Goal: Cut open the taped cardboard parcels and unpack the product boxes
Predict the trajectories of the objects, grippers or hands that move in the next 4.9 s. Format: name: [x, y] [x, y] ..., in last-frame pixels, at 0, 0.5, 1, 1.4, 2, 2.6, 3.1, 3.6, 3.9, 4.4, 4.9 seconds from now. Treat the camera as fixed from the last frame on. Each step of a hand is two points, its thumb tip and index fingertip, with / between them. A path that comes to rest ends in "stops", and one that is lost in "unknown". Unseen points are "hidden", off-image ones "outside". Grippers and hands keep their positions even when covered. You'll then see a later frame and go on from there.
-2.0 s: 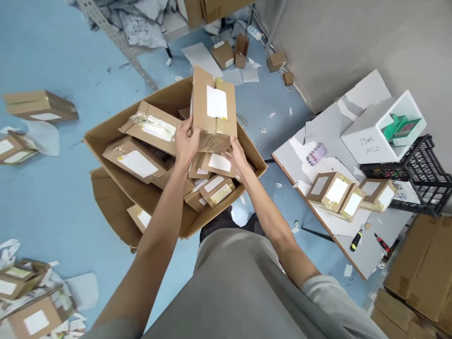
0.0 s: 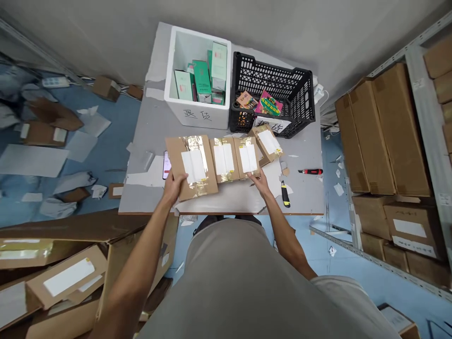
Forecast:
large taped cardboard parcel: [192, 167] [194, 150] [216, 142] [215, 149] [208, 182] [224, 200] [221, 196] [234, 196] [233, 193] [239, 192] [239, 191]
small taped cardboard parcel: [225, 159] [223, 149] [241, 146] [244, 144] stops
small taped cardboard parcel: [247, 157] [247, 148] [264, 148] [266, 147] stops
small taped cardboard parcel: [267, 143] [267, 145] [283, 148] stops
left hand: [187, 174]/[182, 166] [197, 159]/[185, 154] [217, 150]/[206, 144] [214, 156]/[205, 150] [198, 190]/[193, 176] [215, 196]/[202, 175] [205, 199]/[199, 199] [204, 200]/[202, 195] [216, 210]/[213, 204] [219, 199]/[217, 199] [217, 210]/[218, 204]
right hand: [248, 172]/[251, 164] [270, 148]/[270, 148] [285, 153]/[284, 153] [281, 159]/[292, 156] [219, 172]/[224, 160] [247, 209]/[251, 211] [242, 195]/[246, 196] [259, 202]/[259, 196] [253, 210]/[252, 199] [263, 200]/[257, 199] [260, 210]/[258, 210]

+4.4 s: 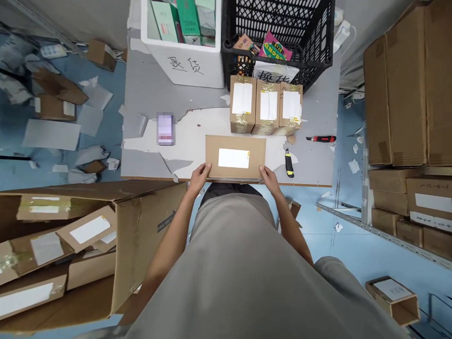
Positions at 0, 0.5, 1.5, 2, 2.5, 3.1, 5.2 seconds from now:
large taped cardboard parcel: [235, 158] [235, 157] [237, 168] [236, 165] [236, 157] [235, 158] [208, 153]
left hand: [212, 163]/[213, 166] [212, 176]/[213, 171] [212, 167]/[209, 167] [218, 180]/[216, 175] [208, 158]/[211, 164] [207, 170]/[205, 169] unknown
right hand: [260, 166]/[256, 167] [257, 177]/[256, 178] [268, 174]/[266, 170] unknown

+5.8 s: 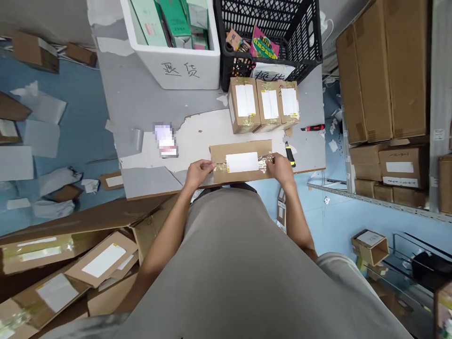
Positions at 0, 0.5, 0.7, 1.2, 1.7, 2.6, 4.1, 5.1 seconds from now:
large taped cardboard parcel: [242, 161] [230, 164] [229, 165] [221, 160] [223, 153] stops
small taped cardboard parcel: [244, 105] [244, 105] [244, 105] [244, 105] [243, 102] [254, 101] stops
small taped cardboard parcel: [269, 105] [269, 105] [269, 105] [269, 105] [268, 103] [280, 101] stops
small taped cardboard parcel: [288, 103] [288, 103] [288, 103] [288, 103] [286, 103] [298, 99] stops
yellow and black utility knife: [290, 154] [290, 154] [290, 154] [290, 154] [290, 154] [290, 154] [208, 160] [240, 152]
left hand: [215, 164]/[212, 164] [205, 177]/[201, 178] [204, 178]/[201, 178] [192, 164]/[189, 162] [243, 117]/[229, 110] [251, 120]/[237, 111] [203, 164]/[201, 152] [202, 162]/[199, 152]
right hand: [268, 161]/[267, 159] [255, 174]/[263, 175] [256, 176]/[263, 176] [248, 159]/[249, 158] [287, 117]/[295, 116] unknown

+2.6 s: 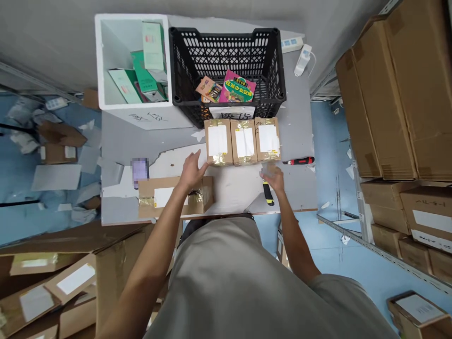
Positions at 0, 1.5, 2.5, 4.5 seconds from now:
large taped cardboard parcel: [175, 197] [178, 195] [175, 197] [215, 197]
yellow and black utility knife: [268, 192] [154, 205] [187, 198] [233, 198]
left hand: [211, 161]/[203, 151] [156, 206]/[160, 192] [151, 206]/[158, 192] [194, 197]/[196, 189]

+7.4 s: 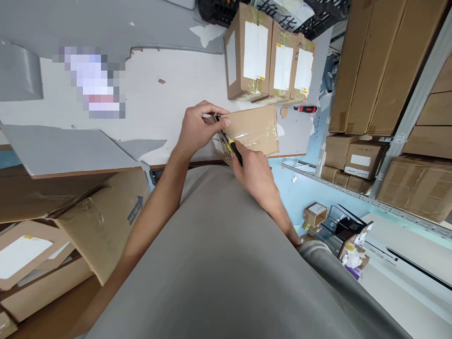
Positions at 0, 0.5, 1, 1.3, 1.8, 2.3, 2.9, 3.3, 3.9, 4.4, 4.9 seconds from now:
yellow and black utility knife: [234, 148] [232, 149] [238, 162] [239, 166] [291, 143] [282, 138] [275, 140] [281, 145] [275, 144] [273, 143] [271, 145]
left hand: [232, 120]/[225, 116] [230, 122]/[227, 117] [234, 126]/[229, 124] [233, 126]/[229, 122] [224, 144]/[216, 134] [236, 170]/[231, 150] [232, 168]/[215, 141] [271, 153]/[271, 127] [265, 149]/[274, 130] [265, 149]/[274, 130] [268, 152]/[274, 130]
right hand: [235, 154]/[229, 148] [234, 157]/[231, 152] [241, 169]/[238, 166] [243, 173]/[239, 170] [289, 146]/[283, 136] [280, 139]/[278, 129] [275, 142]/[271, 132] [281, 146]/[271, 144] [276, 146]/[270, 135] [272, 146]/[270, 135] [271, 152]/[268, 143]

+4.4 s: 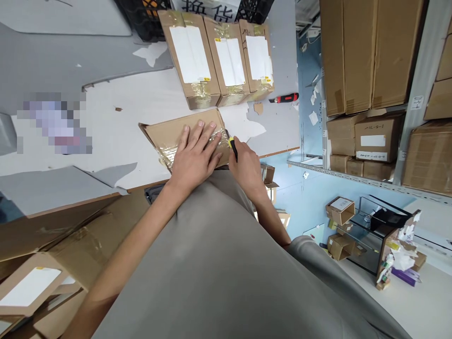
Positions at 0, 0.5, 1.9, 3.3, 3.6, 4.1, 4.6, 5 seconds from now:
large taped cardboard parcel: [187, 140] [188, 141] [204, 147] [202, 145] [203, 145] [203, 149] [186, 154] [174, 155]
yellow and black utility knife: [233, 146] [231, 148] [243, 134] [202, 149] [254, 134] [262, 137] [238, 151] [225, 158]
left hand: [221, 155]/[226, 131] [226, 157]/[226, 132] [174, 161]/[172, 154] [174, 162]/[168, 150] [174, 162]/[167, 150] [173, 162]/[168, 152] [148, 161]/[142, 153] [126, 160]/[120, 155]
right hand: [229, 150]/[229, 137] [231, 156]/[230, 146] [243, 138]/[240, 132] [195, 153]/[194, 152] [241, 136]/[240, 140] [255, 140]/[249, 140] [230, 153]/[226, 152] [216, 144]/[217, 145]

